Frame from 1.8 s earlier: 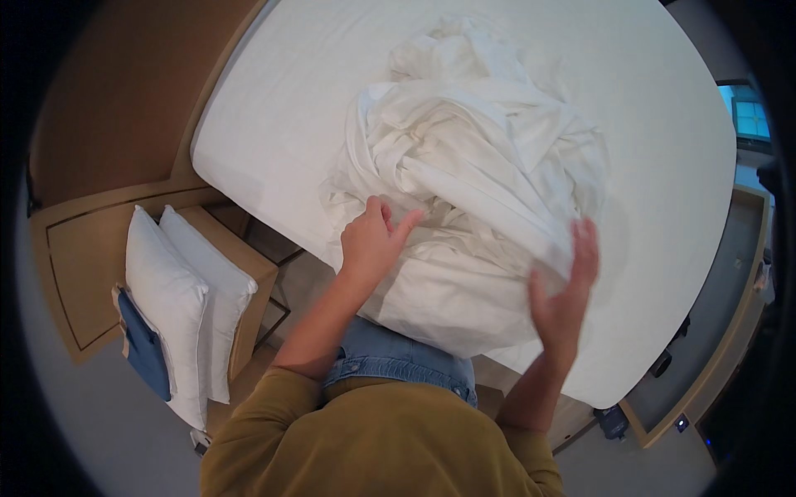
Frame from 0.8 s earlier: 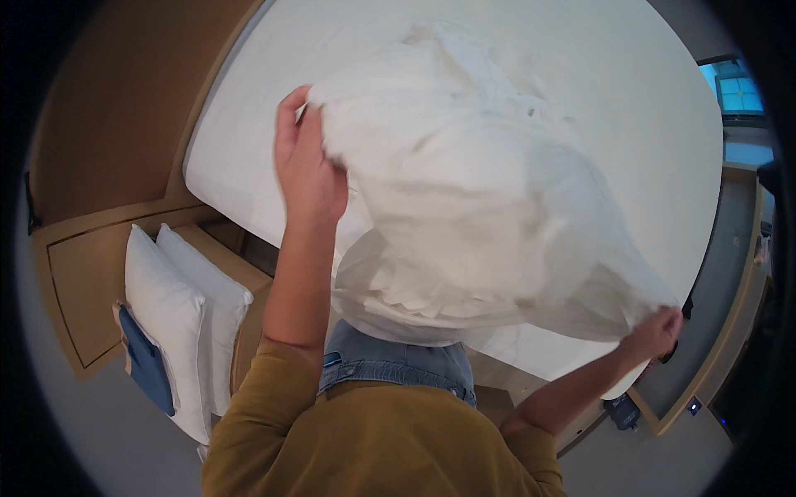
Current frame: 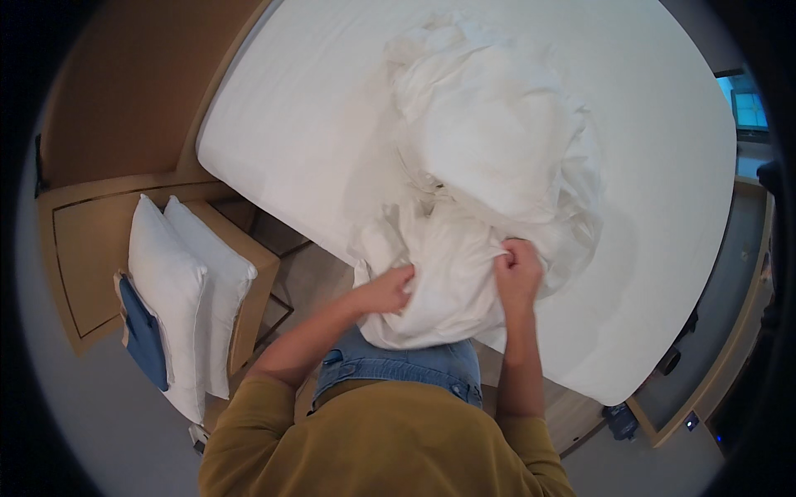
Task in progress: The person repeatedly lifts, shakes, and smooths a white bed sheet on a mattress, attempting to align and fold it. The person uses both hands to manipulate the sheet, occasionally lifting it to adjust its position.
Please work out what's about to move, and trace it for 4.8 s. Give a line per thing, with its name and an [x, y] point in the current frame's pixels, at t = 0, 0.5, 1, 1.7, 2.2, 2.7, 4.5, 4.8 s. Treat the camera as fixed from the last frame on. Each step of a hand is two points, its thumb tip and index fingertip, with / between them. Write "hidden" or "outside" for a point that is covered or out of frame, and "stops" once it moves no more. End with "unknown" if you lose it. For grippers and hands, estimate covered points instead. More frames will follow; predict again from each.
white bed sheet: [479, 186] [517, 216] [504, 198] [518, 231] [503, 203] [495, 196] [504, 222] [491, 218]
left hand: [416, 299]/[429, 278] [510, 368]/[513, 352] [455, 213]/[451, 205] [345, 132]/[354, 119] [390, 211]/[365, 201] [399, 233]/[393, 227] [333, 211]/[330, 202] [287, 233]/[285, 235]
right hand: [504, 256]/[505, 247] [610, 310]/[610, 298] [495, 273]/[511, 247] [640, 355]/[652, 347] [489, 284]/[508, 245] [522, 267]/[523, 258] [660, 365]/[648, 367] [605, 326]/[602, 337]

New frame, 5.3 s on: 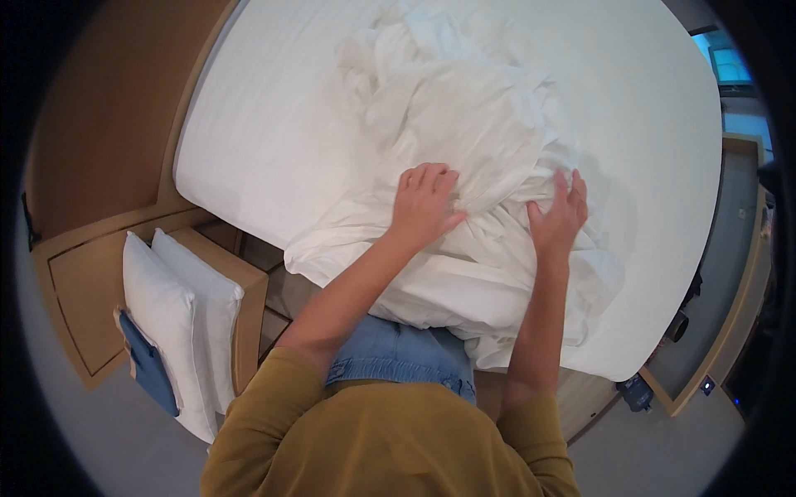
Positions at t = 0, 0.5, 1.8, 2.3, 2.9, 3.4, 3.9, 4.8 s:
white bed sheet: [460, 199] [449, 192] [464, 189] [463, 182] [464, 180] [444, 173] [429, 182] [492, 199]
left hand: [455, 208]/[452, 180] [254, 188]/[256, 177] [298, 147]/[288, 145] [439, 137]/[435, 113] [287, 131]/[296, 136] [318, 209]/[344, 232] [332, 241]/[319, 228] [388, 141]/[384, 115]
right hand: [538, 200]/[555, 176] [581, 293]/[584, 282] [579, 292]/[581, 292] [523, 215]/[540, 192] [515, 320]/[527, 313] [527, 213]/[550, 175] [532, 217]/[550, 210] [494, 300]/[503, 302]

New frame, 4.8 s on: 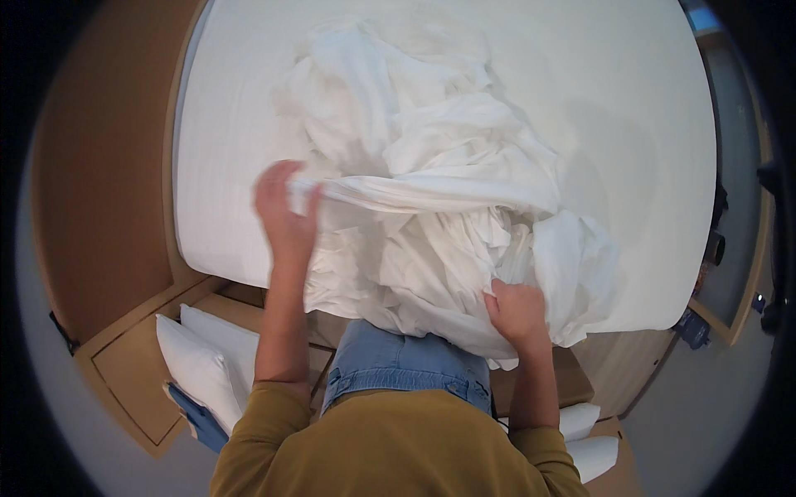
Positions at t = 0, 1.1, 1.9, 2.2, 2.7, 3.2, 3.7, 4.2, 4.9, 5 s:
white bed sheet: [442, 199] [430, 187] [377, 187] [373, 188] [371, 195] [408, 191] [417, 195] [404, 211] stops
left hand: [318, 184]/[300, 165] [229, 200]/[240, 187] [393, 281]/[371, 229] [398, 262]/[399, 240] [216, 219]/[210, 206] [416, 198]/[433, 178] [323, 215]/[327, 206] [200, 222]/[211, 221] [395, 180]/[391, 158] [380, 175]/[375, 157]
right hand: [485, 295]/[496, 293] [487, 213]/[516, 176] [524, 235]/[519, 214] [521, 234]/[524, 206] [463, 226]/[488, 196] [456, 241]/[483, 205] [489, 345]/[473, 317] [490, 338]/[478, 329] [441, 242]/[459, 200] [441, 249]/[449, 209]

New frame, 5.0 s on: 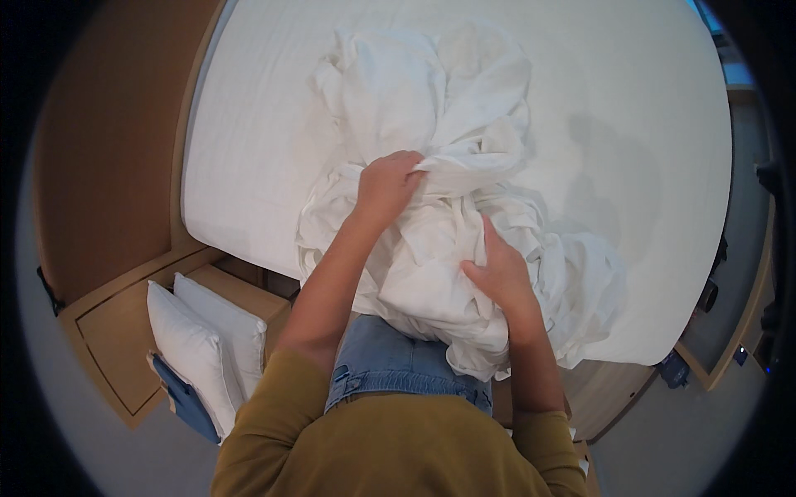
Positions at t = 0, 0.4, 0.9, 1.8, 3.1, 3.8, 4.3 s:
white bed sheet: [442, 211] [424, 212] [426, 213] [396, 215] [418, 233] [392, 251] [398, 243]
left hand: [423, 175]/[420, 156] [263, 184]/[268, 172] [324, 260]/[321, 242] [291, 232]/[293, 232] [379, 255]/[394, 248] [227, 260]/[251, 218] [243, 295]/[268, 220]
right hand: [470, 260]/[485, 222] [532, 341]/[533, 324] [543, 304]/[549, 300] [533, 334]/[517, 324] [481, 305]/[488, 300] [619, 314]/[617, 316] [625, 291]/[619, 280]

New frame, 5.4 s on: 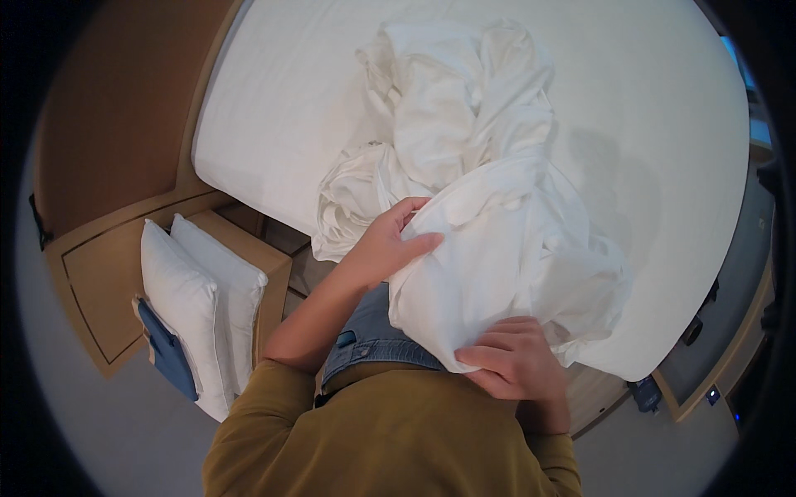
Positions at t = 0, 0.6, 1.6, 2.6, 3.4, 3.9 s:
white bed sheet: [473, 211] [465, 210] [470, 199] [448, 197] [449, 204] [446, 208]
left hand: [441, 235]/[439, 211] [330, 348]/[355, 354] [462, 186]/[456, 171] [378, 280]/[372, 276] [385, 320]/[406, 236] [360, 335]/[387, 257]
right hand: [468, 370]/[463, 356] [511, 266]/[537, 219] [521, 303]/[520, 302] [516, 266]/[515, 249] [503, 271]/[521, 218] [494, 240]/[500, 220]

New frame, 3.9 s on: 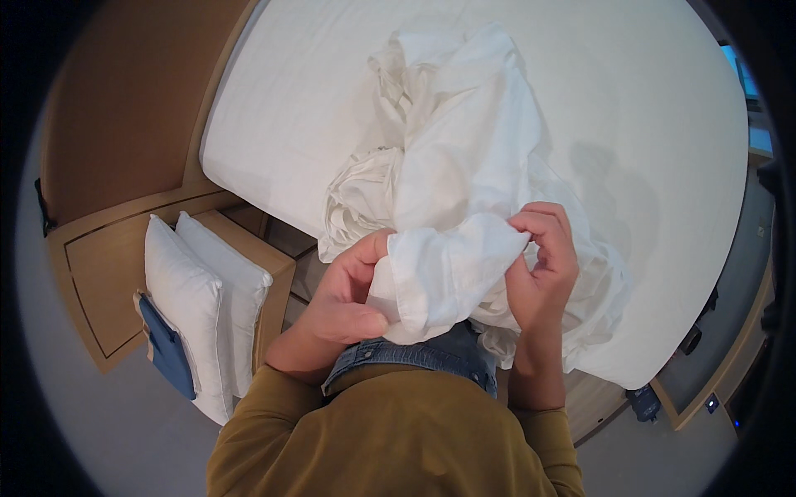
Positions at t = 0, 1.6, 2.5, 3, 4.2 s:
white bed sheet: [463, 205] [523, 243] [520, 237] [510, 234] [500, 254]
left hand: [381, 323]/[408, 249] [506, 367]/[519, 355] [473, 335]/[479, 323] [454, 271]/[453, 238] [357, 284]/[335, 227]
right hand: [504, 240]/[512, 219] [654, 368]/[648, 370] [602, 299]/[619, 277] [665, 335]/[666, 327] [677, 347]/[683, 344]

